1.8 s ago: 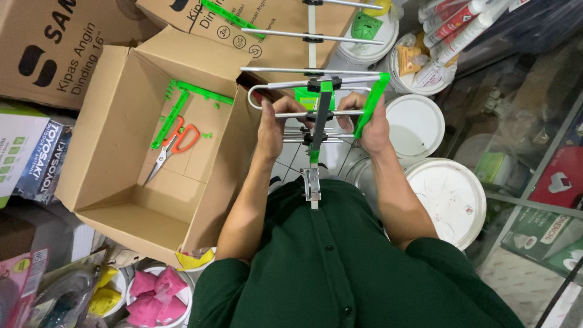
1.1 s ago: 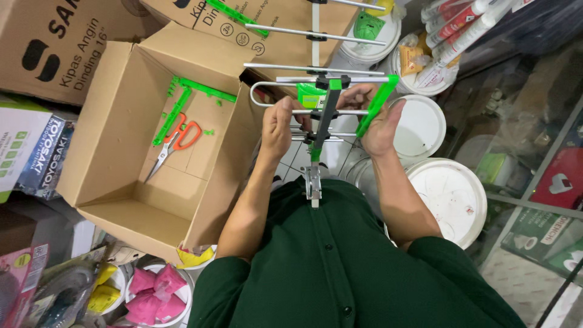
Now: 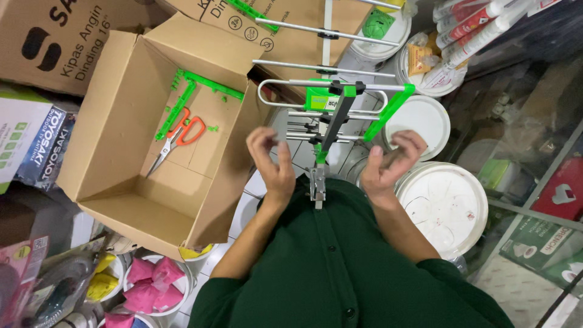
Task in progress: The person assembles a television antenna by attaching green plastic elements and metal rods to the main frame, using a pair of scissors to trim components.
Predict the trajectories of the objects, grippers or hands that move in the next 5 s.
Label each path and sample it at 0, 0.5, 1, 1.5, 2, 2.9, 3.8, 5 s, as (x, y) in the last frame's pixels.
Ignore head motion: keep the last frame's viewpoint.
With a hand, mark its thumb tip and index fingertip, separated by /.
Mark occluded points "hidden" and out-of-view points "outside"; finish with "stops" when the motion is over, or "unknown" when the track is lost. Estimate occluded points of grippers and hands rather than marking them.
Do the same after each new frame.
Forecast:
TV antenna with metal rods: (326, 100) (325, 105) (326, 101) (331, 96) (337, 88) (320, 106) (316, 103) (311, 99)
green plastic strip: (176, 110) (176, 110) (176, 110) (176, 110) (176, 110) (176, 110) (176, 110) (158, 97)
left hand: (282, 142)/(274, 131) (314, 157)/(323, 134) (310, 160)/(321, 139) (323, 177)/(318, 150) (339, 172)/(326, 141) (318, 169)/(309, 150) (309, 178)/(294, 154) (110, 185)/(85, 166)
right hand: (377, 147)/(396, 139) (326, 145)/(332, 137) (328, 141)/(335, 135) (333, 135)/(343, 131) (333, 130)/(352, 129) (316, 156)/(326, 151) (316, 161)/(323, 141) (155, 140)/(154, 133)

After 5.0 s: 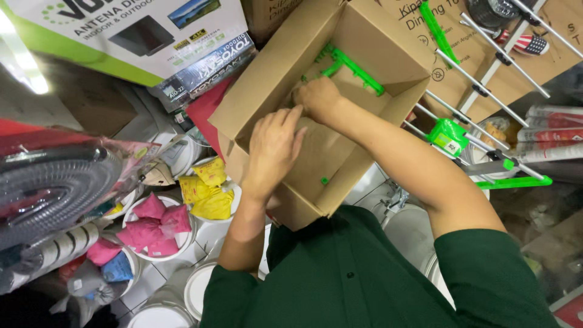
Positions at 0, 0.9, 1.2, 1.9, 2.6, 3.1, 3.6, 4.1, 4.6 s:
green plastic strip: (326, 73) (383, 161) (390, 156) (408, 136) (420, 118) (425, 121) stops
left hand: (303, 131)/(299, 106) (408, 178)/(409, 156) (413, 167)/(414, 154) (430, 138)/(433, 119) (444, 125)/(449, 106) (448, 129)/(456, 111) stops
right hand: (301, 107)/(303, 101) (423, 197)/(438, 177) (448, 198)/(457, 189) (517, 181)/(540, 168) (509, 174)/(517, 156) stops

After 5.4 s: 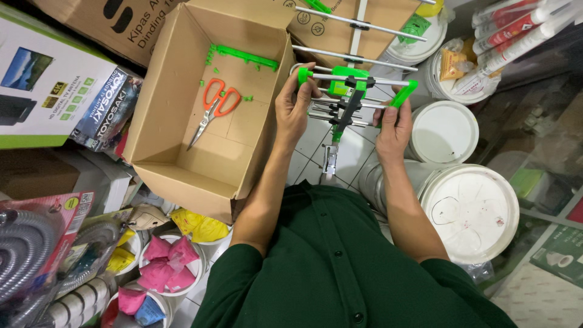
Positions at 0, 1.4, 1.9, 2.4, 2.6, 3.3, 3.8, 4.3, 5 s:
green plastic strip: (304, 81) (303, 81) (301, 82) (303, 91) (305, 92) (305, 91) (305, 87) (304, 87) (308, 93)

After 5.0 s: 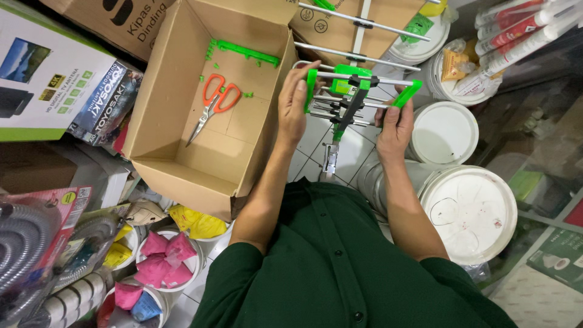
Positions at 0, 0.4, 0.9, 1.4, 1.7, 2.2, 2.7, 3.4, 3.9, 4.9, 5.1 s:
left hand: (302, 82)/(316, 68) (295, 88)/(322, 86) (292, 92)/(318, 94) (292, 95)/(311, 106) (304, 112)/(310, 105) (304, 111)/(310, 107) (308, 110)/(310, 106) (306, 109)/(304, 109) (306, 109)/(307, 111) (308, 110)/(311, 110) (301, 114)/(309, 112)

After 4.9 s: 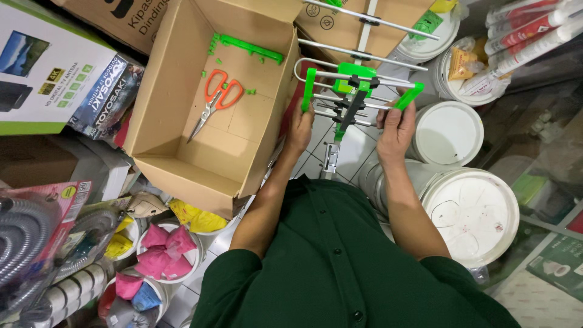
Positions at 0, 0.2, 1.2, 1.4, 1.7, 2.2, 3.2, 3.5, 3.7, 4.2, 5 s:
TV antenna with metal rods: (355, 80) (356, 80) (353, 80) (354, 80) (355, 81) (354, 82) (352, 79) (358, 81) (358, 76) (368, 67) (371, 63)
green plastic strip: (309, 89) (309, 90) (308, 89) (311, 90) (315, 91) (313, 89) (308, 87) (318, 83) (313, 76) (325, 50) (329, 34)
left hand: (310, 109)/(314, 109) (304, 112)/(312, 110) (297, 107)/(311, 109) (301, 110)/(312, 111) (297, 103)/(316, 105) (302, 101)/(313, 114) (302, 99)/(310, 111) (305, 96)/(315, 112) (305, 95)/(314, 111) (304, 84)/(319, 102) (303, 76)/(322, 96)
right hand: (396, 109)/(400, 89) (396, 108)/(401, 90) (395, 108)/(397, 89) (397, 108)/(400, 88) (401, 108)/(404, 90) (398, 109)/(399, 91) (446, 88)/(441, 72) (387, 114)/(370, 111) (383, 123)/(372, 111) (376, 164)/(366, 128) (343, 202)/(365, 127)

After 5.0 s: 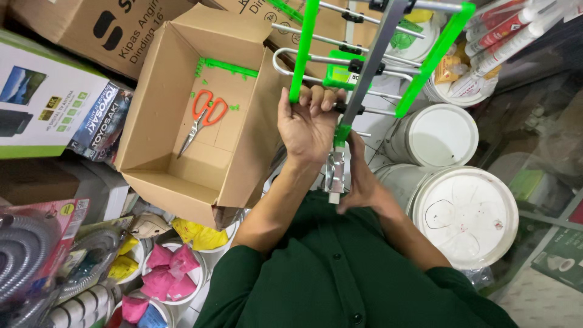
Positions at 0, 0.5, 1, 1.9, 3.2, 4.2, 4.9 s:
TV antenna with metal rods: (348, 71) (368, 67) (397, 56) (400, 45) (392, 52) (385, 65) (373, 75)
green plastic strip: (304, 47) (329, 34) (358, 19) outside outside (326, 43) (319, 65)
left hand: (284, 88)/(302, 106) (299, 78)/(322, 94) (336, 74)/(350, 59) (341, 89)/(362, 57) (344, 89)/(355, 48) (317, 26)/(366, 46) (309, 65)/(341, 60)
right hand: (335, 208)/(350, 132) (319, 174)/(368, 123) (365, 139)/(394, 116) (369, 135)/(386, 118) (363, 141)/(380, 118) (353, 150)/(376, 120) (342, 155)/(363, 127)

